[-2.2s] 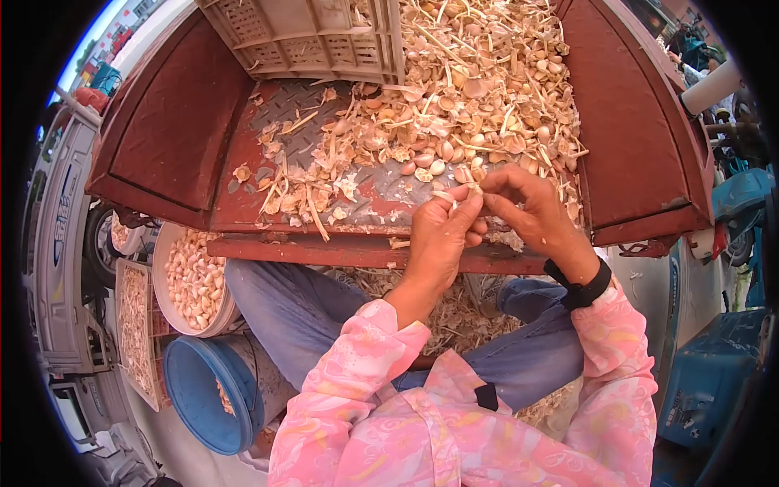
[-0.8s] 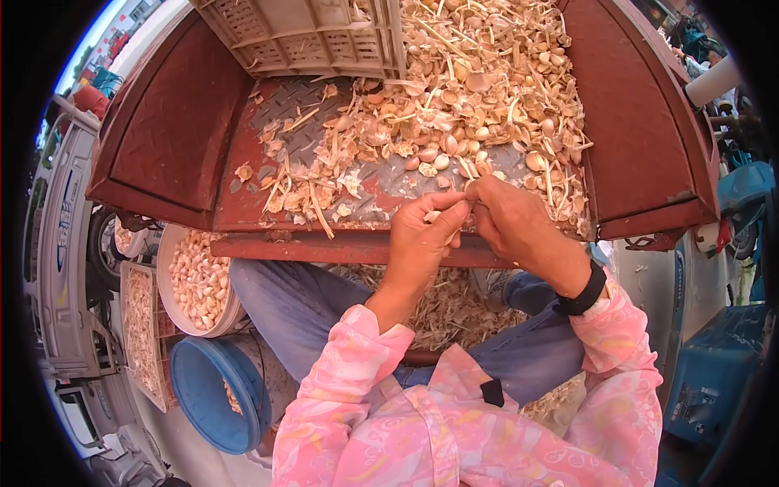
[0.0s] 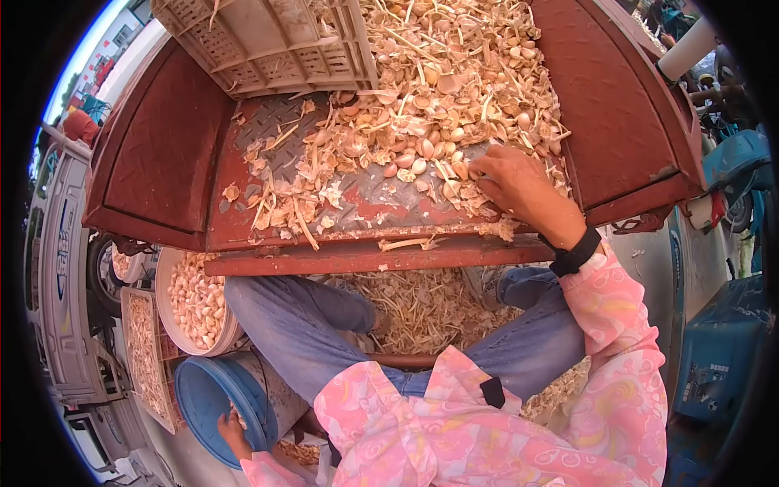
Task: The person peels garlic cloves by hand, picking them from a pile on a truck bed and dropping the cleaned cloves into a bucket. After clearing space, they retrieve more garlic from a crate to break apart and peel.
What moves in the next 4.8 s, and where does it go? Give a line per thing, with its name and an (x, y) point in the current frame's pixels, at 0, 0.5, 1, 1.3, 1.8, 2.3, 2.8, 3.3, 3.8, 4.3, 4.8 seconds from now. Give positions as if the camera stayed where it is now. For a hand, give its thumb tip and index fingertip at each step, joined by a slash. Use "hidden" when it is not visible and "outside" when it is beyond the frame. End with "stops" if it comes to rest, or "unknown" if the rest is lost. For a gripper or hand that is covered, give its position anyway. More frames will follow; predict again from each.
small garlic clove: hidden (432, 217) (439, 222) (428, 220) hidden hidden hidden (414, 227) (425, 229) hidden hidden
slender garlic clove: hidden hidden hidden hidden (453, 148) (430, 185) (427, 197) (423, 210) (426, 212) hidden hidden
left hand: (224, 407)/(223, 408) (436, 230)/(432, 203) (427, 216)/(434, 206) (416, 218)/(424, 216) (409, 192)/(421, 189) (424, 184)/(429, 178) (426, 200)/(430, 204) (412, 194)/(426, 192) (417, 188)/(441, 188) (407, 185)/(423, 180) (423, 198)/(427, 196)
right hand: (486, 177)/(485, 171) (443, 214)/(447, 213) (453, 224)/(460, 215) (460, 211)/(473, 205) (466, 152)/(465, 144) (448, 184)/(433, 173) (447, 213)/(448, 201) (483, 161)/(472, 149) (460, 181)/(456, 176) (455, 154)/(454, 148) (450, 201)/(449, 196)

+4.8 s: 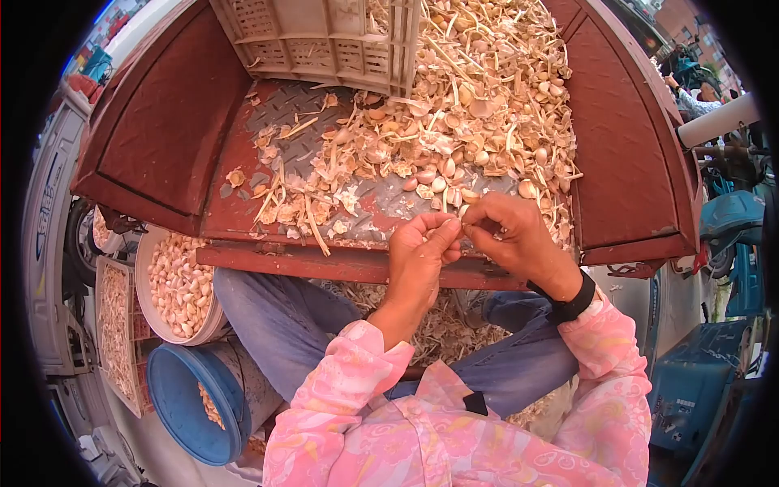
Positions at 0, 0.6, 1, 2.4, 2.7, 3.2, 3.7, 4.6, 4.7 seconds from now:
pale garlic clove: hidden (479, 177) (451, 219) (435, 242) hidden hidden hidden hidden hidden
plump garlic clove: hidden hidden hidden hidden (461, 183) (445, 242) (395, 313) hidden hidden
left hand: (448, 221)/(450, 219) (431, 208)/(442, 201) (441, 217)/(445, 208) (435, 222)/(442, 215) (439, 213)/(441, 204) (455, 251)/(452, 246) (400, 330)/(397, 319) (185, 377)/(189, 362) (237, 374)/(271, 343)
right hand: (475, 229)/(475, 225) (476, 184)/(481, 175) (466, 226)/(458, 211) (479, 157)/(480, 147) (470, 194)/(475, 180) (464, 245)/(460, 231) (487, 229)/(492, 226) (461, 199)/(463, 193) (406, 298)/(404, 285)

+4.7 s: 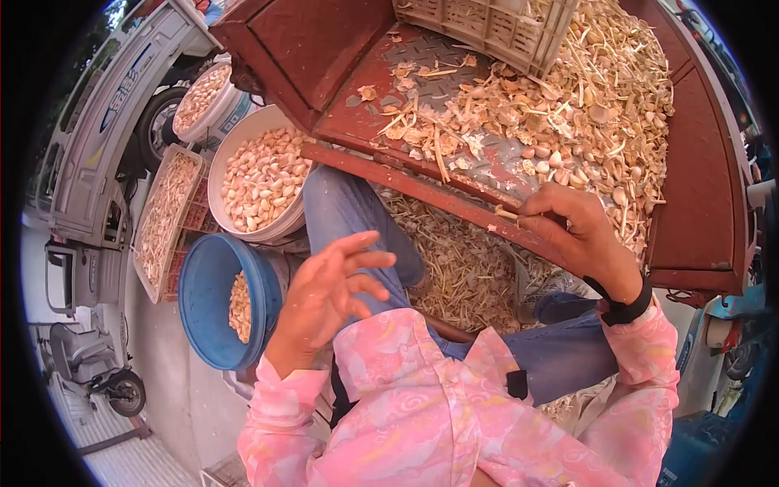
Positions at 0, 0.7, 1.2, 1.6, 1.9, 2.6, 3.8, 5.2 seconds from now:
yellowish garlic clove: hidden hidden hidden hidden (566, 192) (559, 201) (512, 253) hidden
left hand: (333, 248)/(374, 236) (268, 353)/(266, 369) (579, 196)/(583, 184) (572, 192)/(573, 179) (566, 194)/(568, 181) (551, 188)/(560, 191) (499, 225)/(516, 233) (556, 180)/(553, 175)
right hand: (527, 228)/(529, 216) (537, 267)/(537, 260) (610, 188)/(611, 184) (592, 183)/(591, 173) (582, 189)/(584, 181) (575, 203)/(572, 191) (532, 248)/(530, 214) (556, 186)/(564, 177)

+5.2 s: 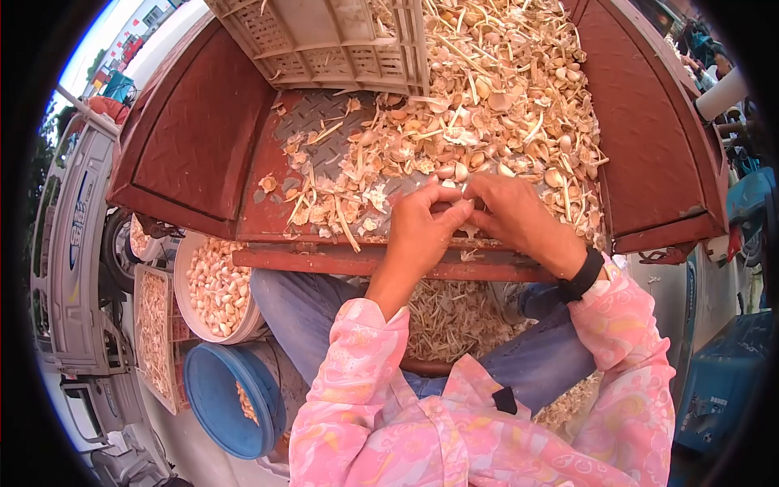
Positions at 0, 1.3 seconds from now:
left hand: (464, 205)/(462, 199) (426, 208)/(447, 206)
right hand: (468, 210)/(474, 195) (452, 251)/(460, 225)

